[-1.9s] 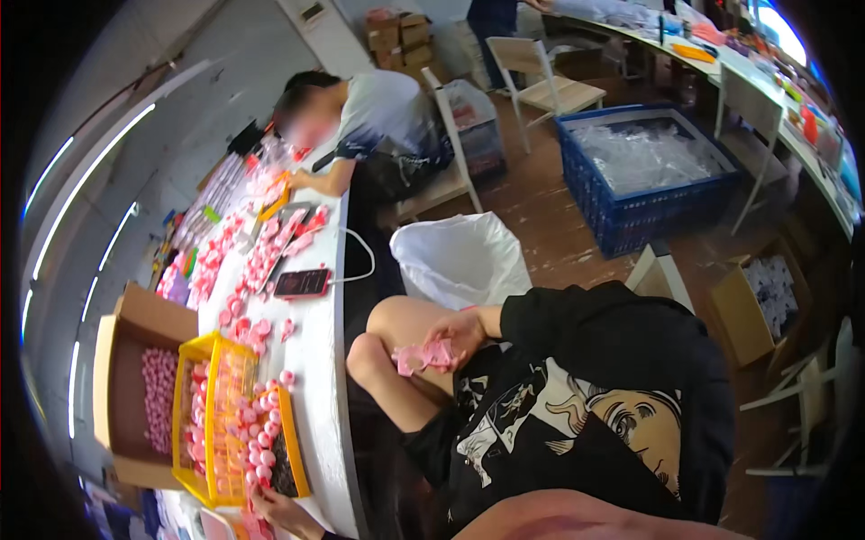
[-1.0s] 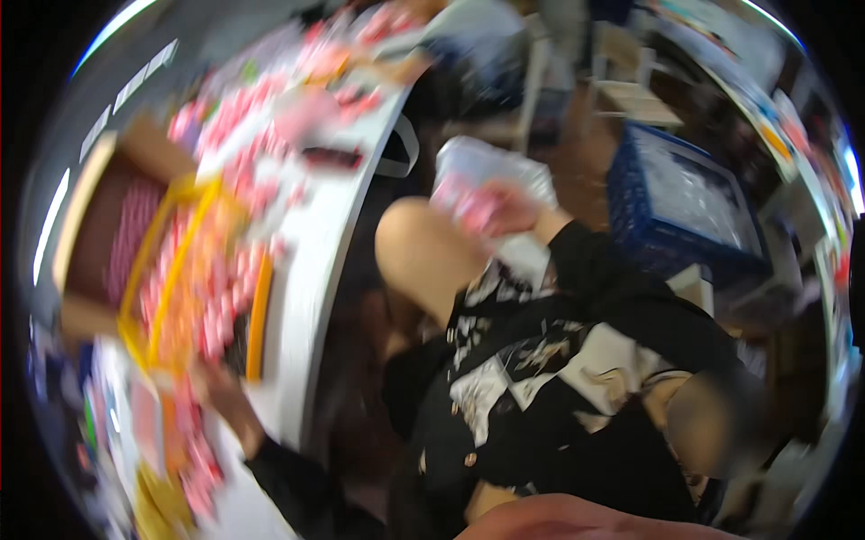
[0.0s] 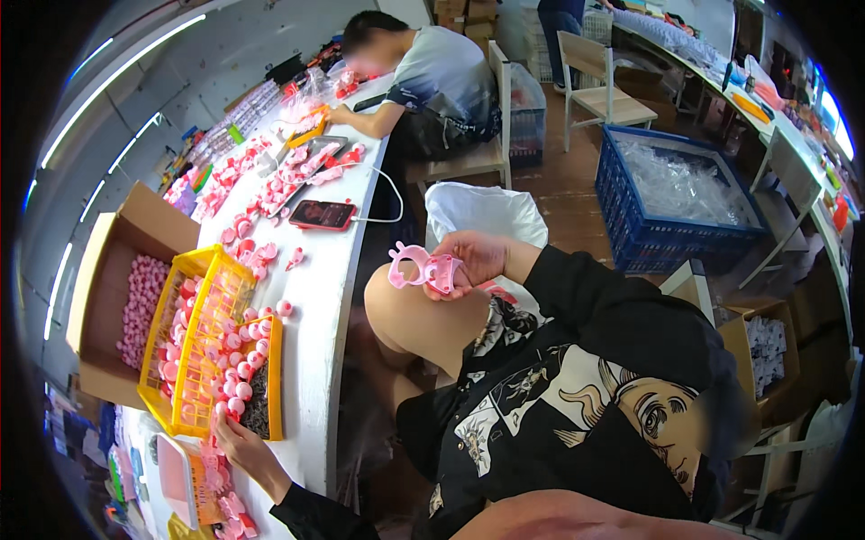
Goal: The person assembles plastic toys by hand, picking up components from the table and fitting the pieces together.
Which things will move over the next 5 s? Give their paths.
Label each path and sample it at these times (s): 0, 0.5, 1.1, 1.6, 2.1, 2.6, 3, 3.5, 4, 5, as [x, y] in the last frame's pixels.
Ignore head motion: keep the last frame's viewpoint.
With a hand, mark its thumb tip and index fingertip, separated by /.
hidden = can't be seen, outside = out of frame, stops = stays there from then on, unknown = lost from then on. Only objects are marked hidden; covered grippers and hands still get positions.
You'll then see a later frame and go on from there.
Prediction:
pink pig toy shell with round face opening: [430, 271] [354, 326] [400, 263] [326, 314] [342, 370] [338, 355] [326, 337] [396, 429] [416, 454] [396, 445]
left hand: [229, 420]/[221, 409] [230, 420]/[217, 411] [266, 493]/[260, 491] [270, 498]/[262, 498] [270, 494]/[263, 494] [270, 492]/[263, 491] stops
right hand: [434, 250]/[425, 284] [360, 303]/[348, 339] [404, 241]/[394, 276] [327, 296]/[317, 323] [340, 347]/[342, 385] [339, 332]/[332, 366] [332, 317]/[323, 347] [388, 406]/[383, 449] [411, 439]/[411, 463] [384, 432]/[391, 454]

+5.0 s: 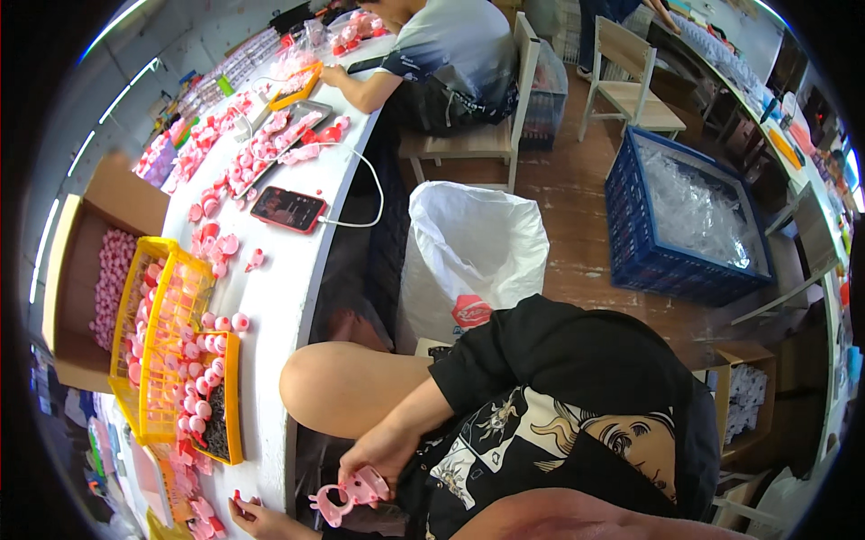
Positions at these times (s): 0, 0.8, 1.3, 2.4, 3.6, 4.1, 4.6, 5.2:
pink pig toy shell with round face opening: [353, 494] [379, 499] [387, 509] [279, 434] [252, 406] [244, 389] [251, 385] [275, 365]
small red plastic piece: [236, 495] [237, 496] [237, 496] [275, 435] [258, 408] [249, 390] [255, 387] [277, 366]
right hand: [341, 480]/[348, 502] [363, 493]/[377, 508] [379, 509]/[390, 518] [291, 413]/[278, 438] [262, 385]/[250, 409] [253, 369]/[241, 392] [261, 365]/[245, 388] [290, 345]/[266, 357]

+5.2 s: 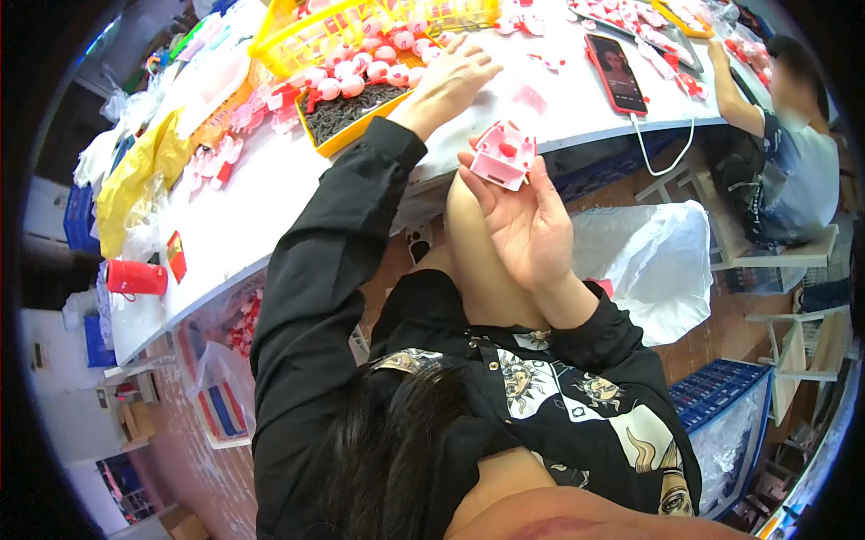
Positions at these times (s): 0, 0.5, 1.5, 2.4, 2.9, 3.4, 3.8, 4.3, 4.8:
pink pig toy shell with round face opening: [507, 146] [420, 256] hidden [419, 267] [420, 262] [416, 264] [417, 271] [416, 259] [413, 258]
small red plastic piece: [507, 148] [425, 263] hidden [421, 271] [422, 269] [420, 272] [421, 279] [419, 265] [409, 246]
pink ball face with red stem: hidden [321, 179] [365, 236] [394, 246] [399, 243] [406, 238] [405, 245] [410, 231] [406, 227]
left hand: [484, 78]/[498, 69] [317, 195]/[308, 146] [370, 250]/[347, 213] [401, 263]/[382, 223] [405, 254]/[390, 220] [399, 255]/[387, 220] [404, 265]/[388, 238] [397, 267]/[397, 244] [402, 263]/[405, 252]
right hand: [546, 156]/[507, 130] [457, 249]/[416, 244] unknown

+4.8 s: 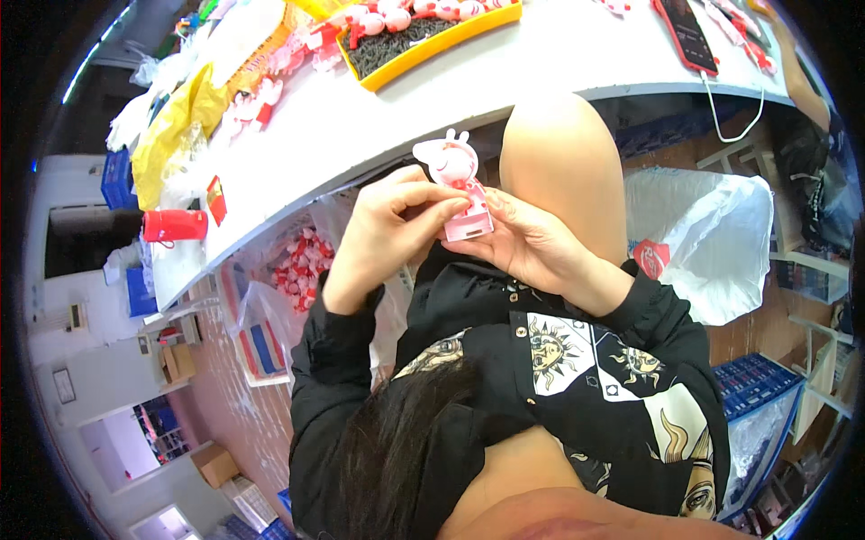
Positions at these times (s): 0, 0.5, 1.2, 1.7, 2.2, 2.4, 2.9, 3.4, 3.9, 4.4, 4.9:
pink pig toy shell with round face opening: [462, 198] [444, 159] hidden hidden [447, 166] [447, 167] [450, 168] [449, 166] [456, 161] stops
small red plastic piece: [458, 185] [447, 163] hidden hidden [451, 171] [449, 171] [451, 170] [452, 169] [458, 167] stops
pink ball face with red stem: [456, 165] [440, 127] hidden hidden [442, 136] [440, 135] [442, 136] [445, 129] stops
left hand: [449, 204]/[453, 192] [403, 42]/[401, 36] [385, 36]/[381, 33] [354, 71]/[351, 79] [376, 106]/[373, 98] [384, 110]/[387, 94] [406, 194]/[432, 156] [421, 184]/[453, 146] [260, 77]/[255, 75] [319, 69]/[316, 69] [260, 109]/[270, 103]
right hand: [495, 193]/[460, 190] [475, 148]/[442, 154] unknown

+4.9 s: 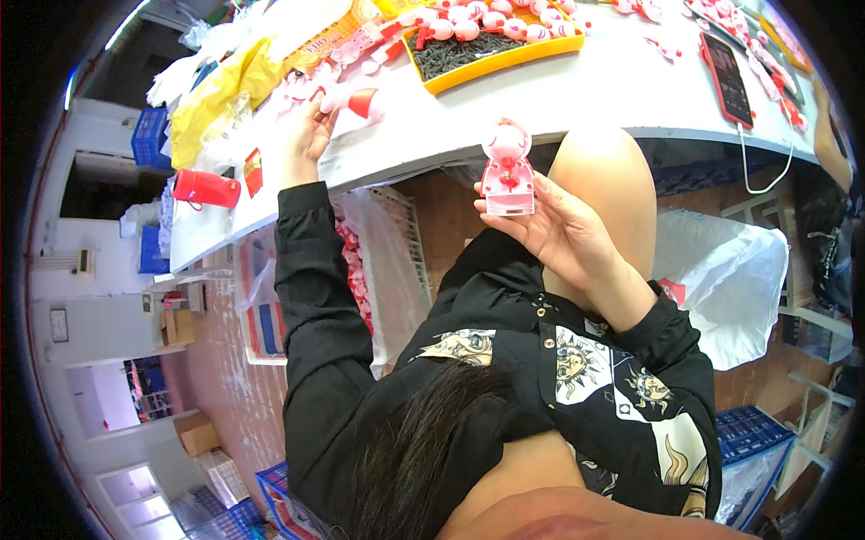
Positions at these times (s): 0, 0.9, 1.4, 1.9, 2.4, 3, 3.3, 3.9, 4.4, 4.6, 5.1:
pink pig toy shell with round face opening: [508, 173] [514, 174] [518, 168] [513, 161] [513, 163] [521, 167] [523, 172] [544, 162] [499, 182] [491, 191] [497, 198]
pink ball face with red stem: [507, 142] [524, 144] [534, 146] [513, 134] [512, 135] hidden hidden hidden hidden hidden hidden
pink and red pig toy back shell: [354, 103] [364, 129] [465, 136] [552, 157] [560, 163] [577, 168] [592, 173] [588, 166] [488, 187] [484, 187] [503, 189]
left hand: [313, 92]/[323, 89] [371, 135]/[357, 122] [436, 174]/[408, 123] [465, 195]/[448, 140] [481, 199]/[445, 135] [471, 201]/[451, 141] [486, 214]/[453, 141] [508, 196]/[494, 134] [493, 222]/[481, 166] [474, 235]/[475, 175] [473, 222]/[498, 190]
right hand: [542, 173]/[501, 168] [543, 186]/[504, 163] [525, 200]/[506, 161] [502, 201]/[500, 153] [503, 202]/[499, 153] [500, 220]/[518, 157] [506, 224]/[531, 158] [527, 194]/[524, 146] [491, 206]/[484, 174] [504, 200]/[480, 170] [527, 185]/[483, 180]

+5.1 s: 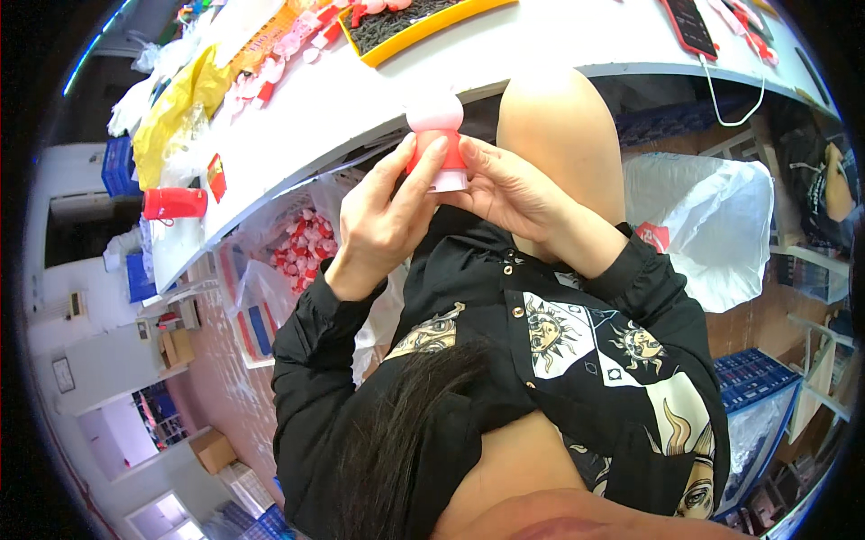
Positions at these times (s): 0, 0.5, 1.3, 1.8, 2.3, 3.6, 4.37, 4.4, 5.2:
pink pig toy shell with round face opening: [443, 154] [449, 162] [457, 135] [460, 135] [466, 135] [455, 138] [453, 137] [451, 136] [456, 131]
pink and red pig toy back shell: [437, 139] [442, 140] [329, 70] [356, 77] stops
left hand: [423, 183]/[440, 145] [412, 179]/[432, 141] [316, 96]/[314, 70] [346, 29]/[346, 13] outside outside outside outside [417, 102]/[423, 76]
right hand: [473, 136]/[429, 139] [473, 141]/[429, 145] [494, 123]/[432, 133] [500, 125]/[436, 134] [498, 130]/[444, 129] [487, 138]/[434, 134] [480, 137]/[433, 134] [480, 137]/[432, 133] [488, 128]/[438, 126]

